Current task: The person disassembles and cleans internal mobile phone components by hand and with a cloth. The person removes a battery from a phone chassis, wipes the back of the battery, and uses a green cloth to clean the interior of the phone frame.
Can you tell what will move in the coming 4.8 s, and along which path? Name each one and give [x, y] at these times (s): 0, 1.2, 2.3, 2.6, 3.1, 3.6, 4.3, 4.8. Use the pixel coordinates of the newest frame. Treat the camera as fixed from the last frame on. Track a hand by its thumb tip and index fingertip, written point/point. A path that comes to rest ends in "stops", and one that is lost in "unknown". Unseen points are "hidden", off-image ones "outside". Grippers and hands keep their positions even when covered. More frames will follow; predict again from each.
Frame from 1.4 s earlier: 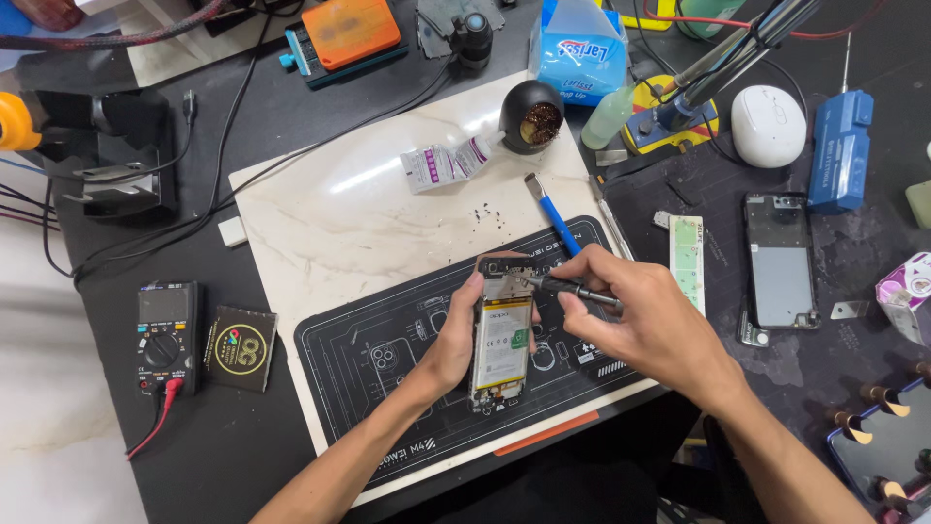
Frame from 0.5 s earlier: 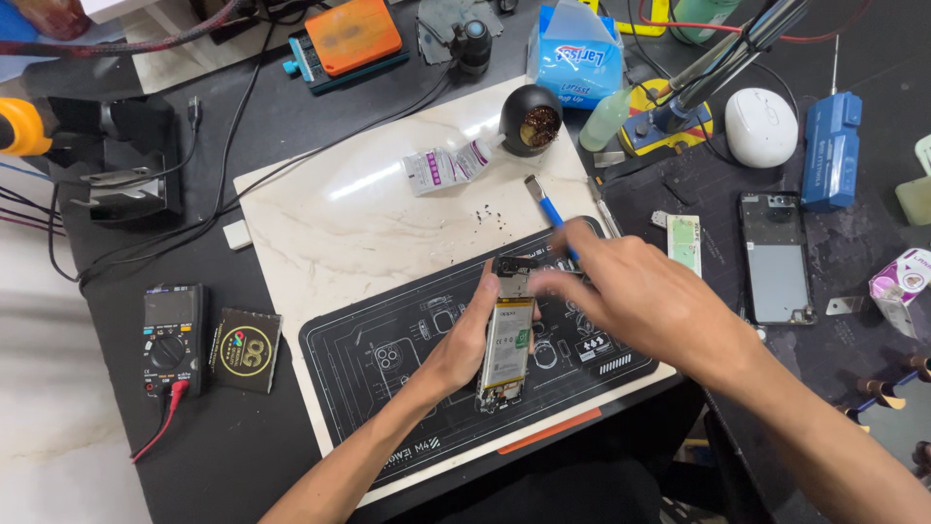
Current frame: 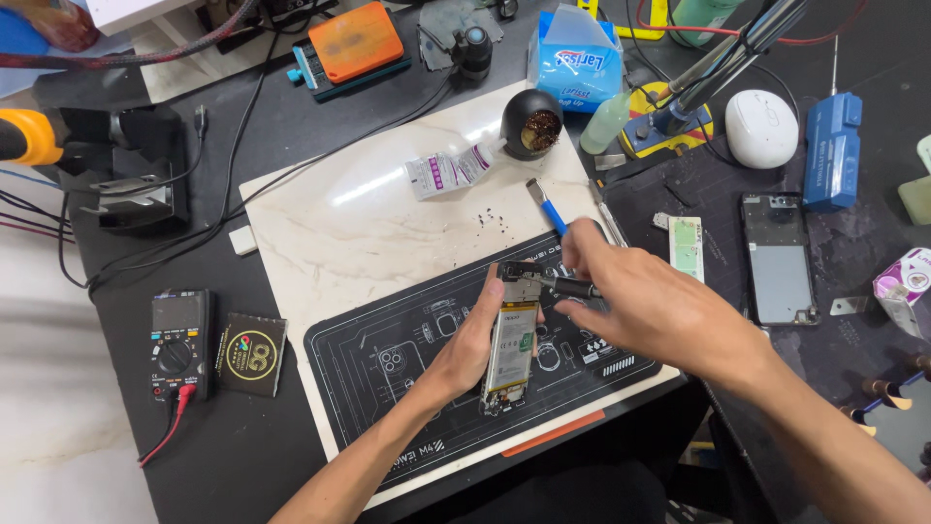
open phone chassis with battery: [512, 338] [552, 336] [547, 322] [545, 323] [549, 328] stops
black precision screwdriver: [567, 287] hidden hidden [730, 255] stops
black and silver motherboard cover: [521, 281] [566, 279] [557, 271] stops
left hand: [489, 281]/[538, 313] [537, 268]/[590, 325] [514, 264]/[590, 286] [508, 261]/[579, 305] [524, 271]/[571, 317] [528, 270]/[573, 320] [530, 271]/[565, 312] [530, 269]/[571, 318]
right hand: [546, 307]/[565, 249] [715, 314]/[714, 285] [721, 232]/[750, 184] [584, 297]/[574, 241] [569, 305]/[565, 245] [568, 308]/[565, 250] [566, 313]/[561, 253] [567, 306]/[566, 248]

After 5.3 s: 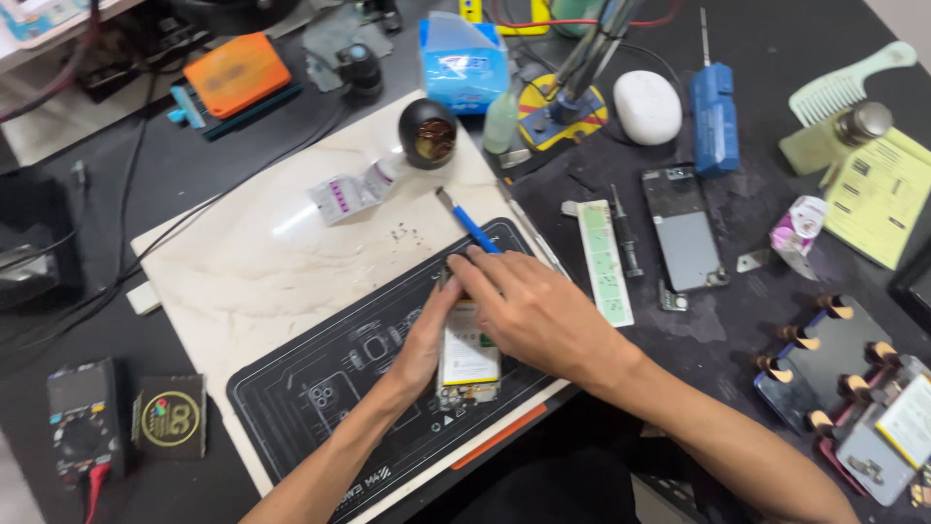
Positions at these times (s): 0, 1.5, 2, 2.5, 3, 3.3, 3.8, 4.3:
open phone chassis with battery: [468, 335] [498, 334] [494, 323] stops
small black speaker module: [582, 182] [582, 182] [582, 182] [574, 183] [653, 167] hidden hidden hidden
left hand: [451, 282]/[482, 273] [494, 291]/[528, 296] [494, 281]/[523, 291] [503, 291]/[530, 296] [495, 289]/[528, 300] [496, 290]/[527, 299] [501, 292]/[530, 303] [496, 292]/[526, 293]
right hand: [484, 319]/[462, 261] [706, 178]/[714, 172] [591, 188]/[599, 163] [579, 194]/[588, 181] [617, 159]/[619, 148] [602, 205]/[590, 188] [582, 191]/[586, 168] [683, 216]/[688, 202]

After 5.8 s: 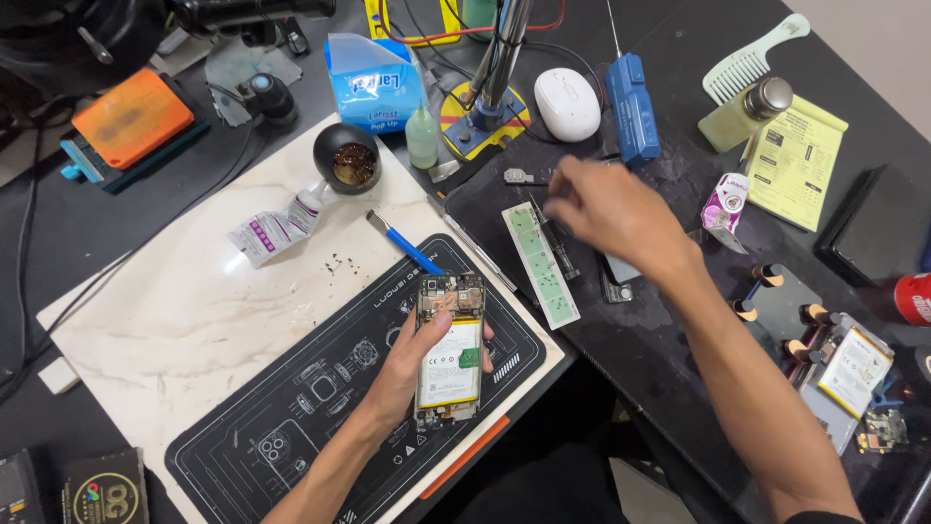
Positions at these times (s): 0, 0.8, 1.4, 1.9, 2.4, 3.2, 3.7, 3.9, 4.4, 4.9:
open phone chassis with battery: [449, 349] [451, 351] [452, 351] [474, 336] [585, 349] [521, 341] [482, 329] [485, 323] stops
black precision screwdriver: [554, 240] [571, 218] [584, 210] stops
narrow black cover with silver end: [527, 179] [536, 184] [536, 184] [536, 184] [536, 184] [536, 184] [536, 192] [536, 196] [717, 247] [681, 226]
small black speaker module: hidden hidden hidden [645, 241] [851, 407] hidden hidden hidden [856, 431] [856, 431]
left hand: [445, 312]/[478, 315] [440, 311]/[480, 316] [441, 312]/[479, 313] [451, 285]/[502, 292] [584, 296]/[619, 318] [509, 293]/[556, 319] [466, 283]/[515, 298] stops
right hand: [551, 207]/[560, 186] [560, 235]/[561, 203] [605, 198]/[614, 183] [651, 257]/[667, 247] [845, 409]/[843, 394] [764, 321]/[778, 312] [531, 195]/[524, 168] [547, 203]/[541, 188] [699, 251]/[709, 230] [650, 255]/[672, 217]

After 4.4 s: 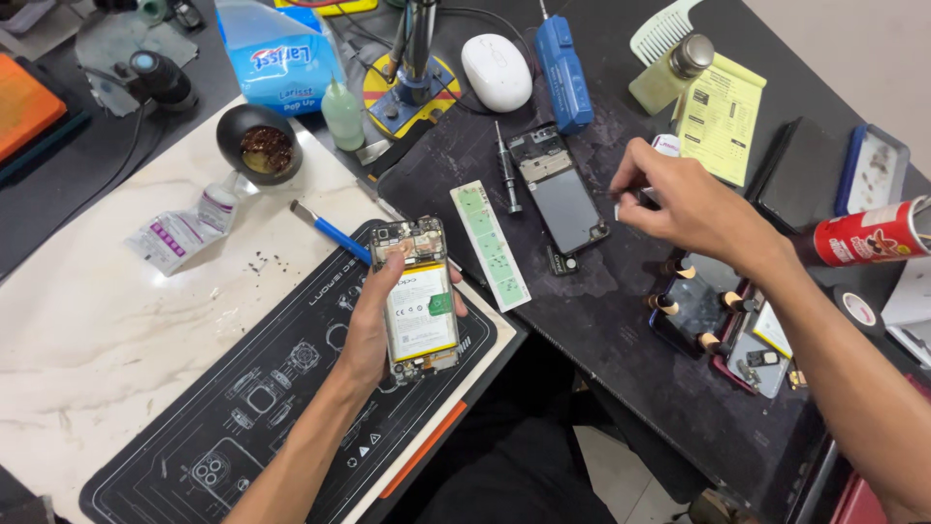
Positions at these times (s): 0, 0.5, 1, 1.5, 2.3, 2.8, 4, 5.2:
narrow black cover with silver end: [636, 201] [603, 184] [615, 189] [613, 197] [612, 211] [609, 203] [583, 217] [572, 239]
left hand: [391, 254]/[445, 263] [389, 257]/[443, 264] [387, 256]/[448, 271] [386, 254]/[440, 254] [357, 251]/[445, 265] [357, 251]/[440, 262] [372, 251]/[443, 263] [368, 252]/[443, 265]
right hand: [619, 206]/[626, 184] [575, 215]/[593, 175] [588, 210]/[601, 189] [597, 221]/[605, 198] [599, 234]/[603, 205] [598, 222]/[602, 201] [593, 224]/[578, 207] [574, 237]/[558, 228]

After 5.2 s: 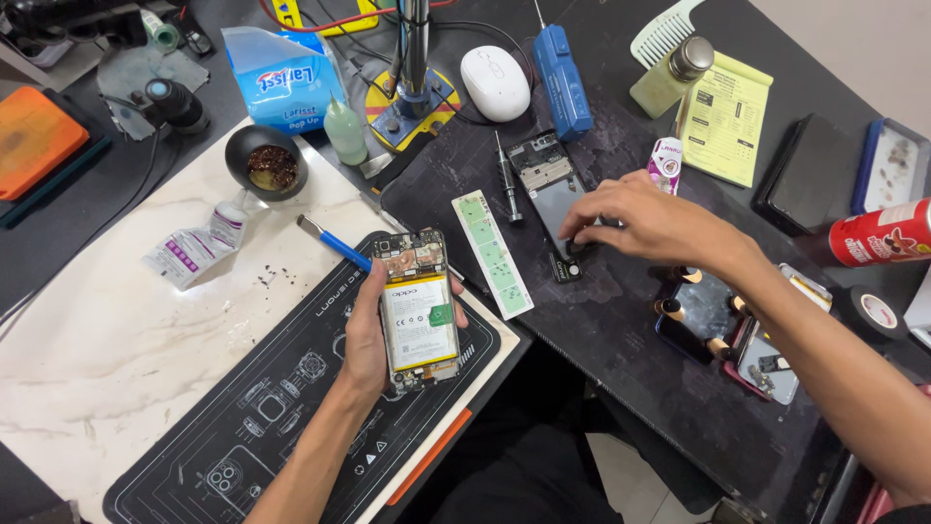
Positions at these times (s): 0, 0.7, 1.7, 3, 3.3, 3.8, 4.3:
open phone chassis with battery: [417, 307] [417, 309] [416, 309] [362, 315] [363, 317] [375, 312] [378, 314]
left hand: [376, 261]/[450, 273] [375, 263]/[449, 274] [375, 261]/[449, 278] [303, 287]/[399, 280] [297, 289]/[393, 278] [311, 287]/[393, 271] [319, 289]/[396, 279]
right hand: [580, 242]/[564, 234] [591, 252]/[580, 237] [576, 239]/[565, 230] [388, 294]/[377, 273] [392, 300]/[377, 276] [386, 298]/[367, 279] [378, 302]/[367, 281]

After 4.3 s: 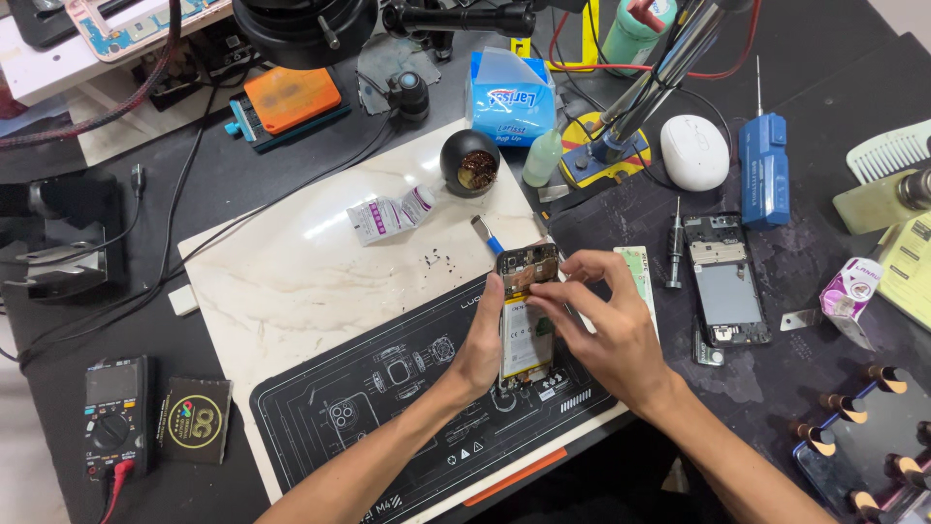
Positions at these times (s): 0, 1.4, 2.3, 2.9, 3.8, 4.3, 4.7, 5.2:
open phone chassis with battery: [528, 317] [536, 325] [543, 331] [543, 331] [543, 326] [539, 338] stops
left hand: [491, 277]/[551, 293] [495, 274]/[575, 308] [519, 294]/[568, 277] [519, 282]/[574, 306] [521, 276]/[574, 321] [557, 306]/[568, 295] [549, 312]/[560, 292] [552, 320]/[573, 278]
right hand: [541, 307]/[541, 284] [579, 284]/[569, 266] [562, 289]/[570, 277] [565, 282]/[572, 273] [569, 279]/[577, 270] [566, 289]/[570, 276] [566, 317]/[565, 272] [596, 285]/[599, 253]

